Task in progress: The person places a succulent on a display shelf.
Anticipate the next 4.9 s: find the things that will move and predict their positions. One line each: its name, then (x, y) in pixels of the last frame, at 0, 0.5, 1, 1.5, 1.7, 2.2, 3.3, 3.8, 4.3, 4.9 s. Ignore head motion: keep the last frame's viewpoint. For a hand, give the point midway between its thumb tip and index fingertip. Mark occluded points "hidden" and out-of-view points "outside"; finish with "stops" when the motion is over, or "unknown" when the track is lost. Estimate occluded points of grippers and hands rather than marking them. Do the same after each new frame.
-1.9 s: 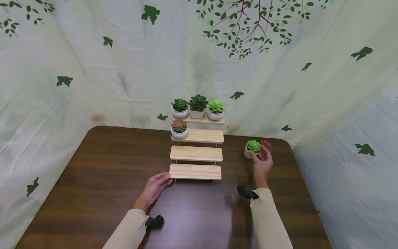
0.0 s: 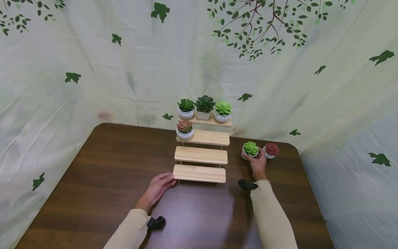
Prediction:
light green succulent in smooth white pot: (250, 150) (248, 150) (251, 145) (246, 137) (242, 136) (228, 132) (208, 128) (204, 130) stops
right hand: (244, 150) (243, 150) (245, 145) (240, 137) (236, 136) (223, 131) (203, 127) (200, 129) (199, 129) (207, 131)

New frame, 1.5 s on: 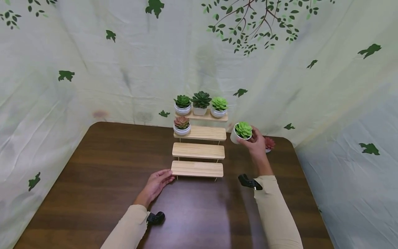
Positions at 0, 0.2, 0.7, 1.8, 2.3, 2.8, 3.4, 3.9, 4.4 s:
light green succulent in smooth white pot: (242, 132) (238, 131) (225, 127) (205, 124) (200, 126) stops
right hand: (236, 132) (232, 131) (220, 126) (200, 123) (196, 126) (195, 125) (204, 127) (223, 132) (252, 145)

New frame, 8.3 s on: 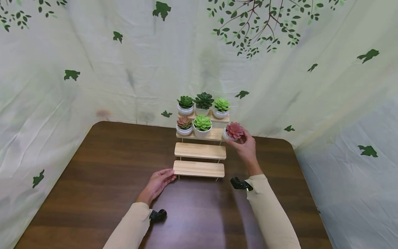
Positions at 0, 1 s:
red succulent in white pot: (233, 132) (222, 129)
right hand: (225, 133) (214, 130)

